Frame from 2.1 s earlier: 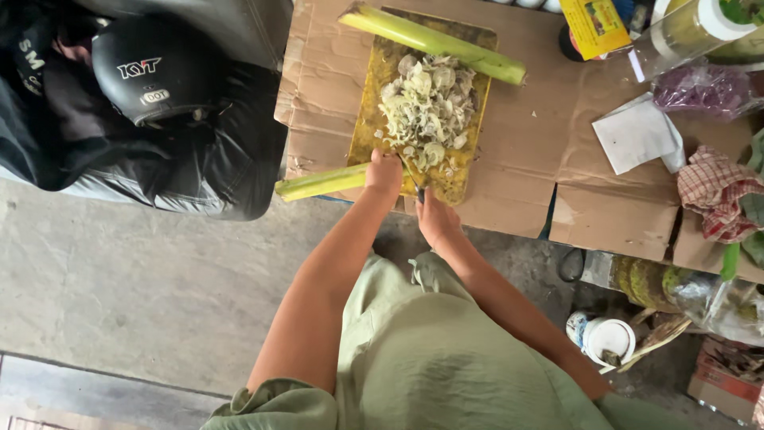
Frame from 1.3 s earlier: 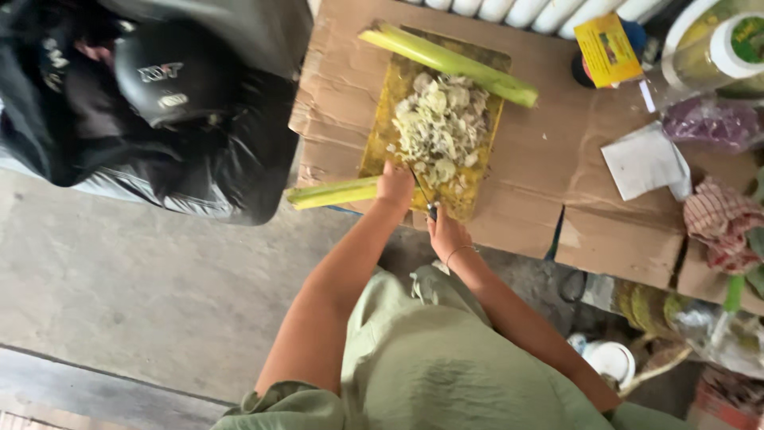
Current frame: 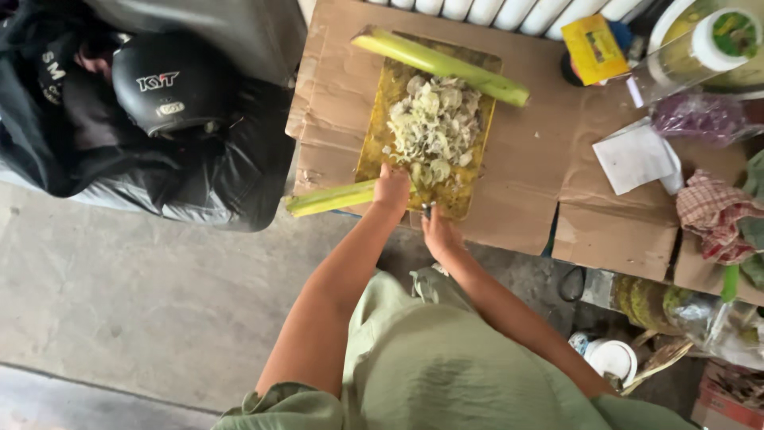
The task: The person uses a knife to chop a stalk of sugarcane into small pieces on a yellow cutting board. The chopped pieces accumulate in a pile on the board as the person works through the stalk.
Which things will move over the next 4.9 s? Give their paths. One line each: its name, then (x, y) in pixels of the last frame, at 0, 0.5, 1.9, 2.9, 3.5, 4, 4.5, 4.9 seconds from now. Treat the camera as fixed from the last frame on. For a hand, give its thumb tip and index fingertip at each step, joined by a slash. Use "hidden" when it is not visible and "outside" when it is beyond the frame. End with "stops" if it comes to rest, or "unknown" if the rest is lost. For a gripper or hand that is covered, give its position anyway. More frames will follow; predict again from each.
black-handled knife: (424, 201) (429, 192) (417, 189) (423, 191) (420, 193) (421, 194) (420, 183) (419, 195)

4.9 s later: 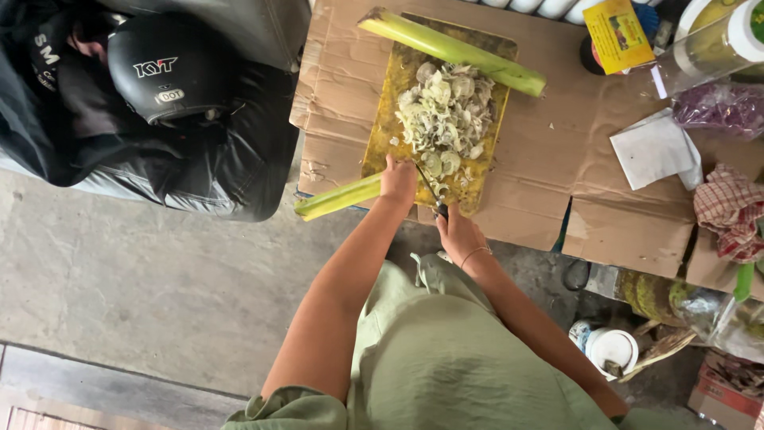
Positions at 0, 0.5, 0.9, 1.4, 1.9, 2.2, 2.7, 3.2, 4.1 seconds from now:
black-handled knife: (432, 192) (427, 179) (432, 186) (428, 178) (426, 176) (430, 184) (431, 182) (439, 195) (445, 197)
shorter green stalk: (357, 192) (359, 190) (361, 191) (360, 189) (359, 190) (359, 189) (358, 186) (359, 189) (364, 178)
left hand: (407, 176)/(409, 171) (411, 179)/(413, 171) (410, 178)/(412, 173) (411, 173)/(411, 169) (410, 176)/(411, 168) (412, 174)/(413, 171) (410, 173)/(411, 163) (409, 179)/(412, 163) (418, 172)/(418, 158)
right hand: (439, 218)/(450, 214) (428, 197)/(439, 192) (434, 206)/(446, 200) (431, 194)/(442, 189) (428, 190)/(436, 187) (434, 204)/(447, 190) (431, 198)/(444, 185) (439, 212)/(451, 203) (449, 220)/(456, 221)

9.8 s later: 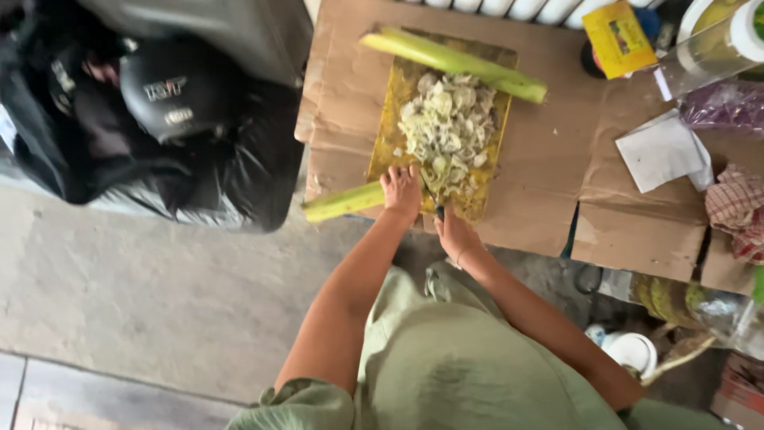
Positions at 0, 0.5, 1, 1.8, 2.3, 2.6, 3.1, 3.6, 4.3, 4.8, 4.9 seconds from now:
black-handled knife: (434, 201) (435, 201) (437, 201) (451, 217) (465, 175) (469, 179) (445, 173) (448, 208) (437, 211) (434, 207) (433, 200)
shorter green stalk: (363, 197) (363, 199) (364, 199) (355, 199) (370, 213) (374, 213) (365, 197) (366, 197) stops
left hand: (412, 184)/(413, 169) (412, 187)/(412, 172) (410, 184)/(411, 169) (409, 193)/(399, 167) (421, 207)/(422, 178) (428, 209)/(422, 178) (409, 194)/(422, 168) (413, 204)/(423, 178) (413, 200)/(417, 194) stops
right hand: (436, 220)/(450, 200) (437, 220)/(448, 206) (440, 219)/(451, 205) (478, 226)/(471, 212) (491, 191)/(484, 175) (489, 197)/(485, 181) (464, 195)/(460, 176) (452, 225)/(458, 206) (440, 234)/(451, 227) (439, 229)/(449, 215) (433, 214)/(443, 207)

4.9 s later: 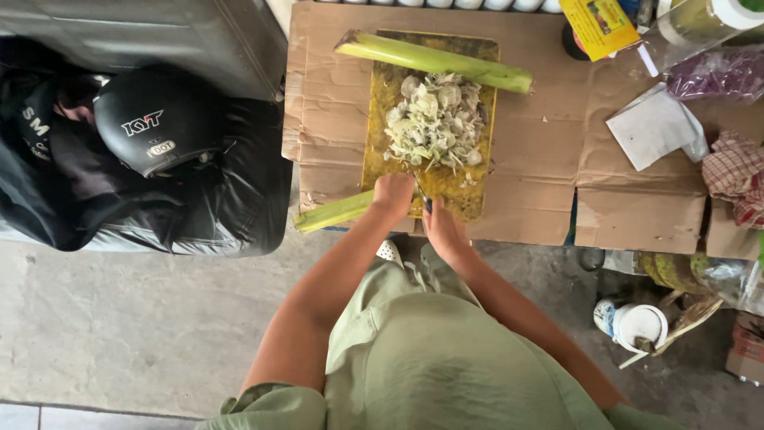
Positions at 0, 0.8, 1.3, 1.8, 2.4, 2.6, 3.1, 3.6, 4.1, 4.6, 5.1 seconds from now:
black-handled knife: (424, 196) (435, 206) (426, 208) (421, 197) (437, 212) (433, 206) (432, 211) (422, 201) (412, 188) (424, 190) (424, 206)
shorter green stalk: (356, 207) (357, 206) (356, 211) (357, 213) (358, 213) (359, 210) (361, 213) (358, 218) stops
left hand: (403, 196)/(406, 187) (404, 200)/(408, 190) (405, 205)/(406, 192) (406, 198)/(406, 187) (406, 208)/(409, 187) (403, 200)/(409, 171) (407, 209)/(408, 195) (403, 198)/(402, 194) (401, 201)/(400, 189) stops
right hand: (425, 211)/(434, 202) (442, 229)/(452, 225) (428, 228)/(440, 222) (424, 214)/(435, 209) (445, 239)/(455, 223) (439, 233)/(449, 228) (438, 234)/(448, 223) (429, 225)/(441, 216) (423, 207)/(431, 204) (431, 209)/(439, 203) (434, 230)/(444, 216)

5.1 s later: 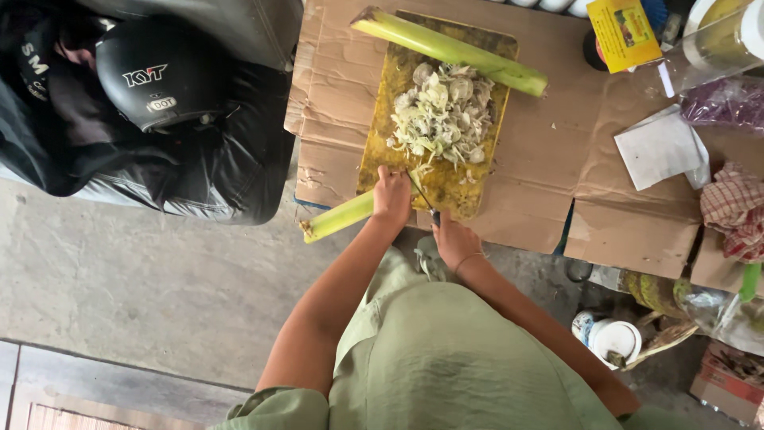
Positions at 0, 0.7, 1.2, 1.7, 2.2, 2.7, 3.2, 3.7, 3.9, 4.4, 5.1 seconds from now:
black-handled knife: (427, 202) (423, 193) (428, 199) (441, 208) (428, 204) (411, 182) (415, 185) (424, 196) (426, 196) stops
right hand: (434, 228)/(446, 215) (427, 212)/(437, 206) (430, 215)/(442, 210) (447, 228)/(458, 220) (435, 226)/(446, 217) (419, 204)/(430, 196) (421, 202)/(431, 193) (431, 218)/(441, 208) (434, 219)/(444, 210) (434, 225)/(445, 217) (433, 224)/(445, 210)

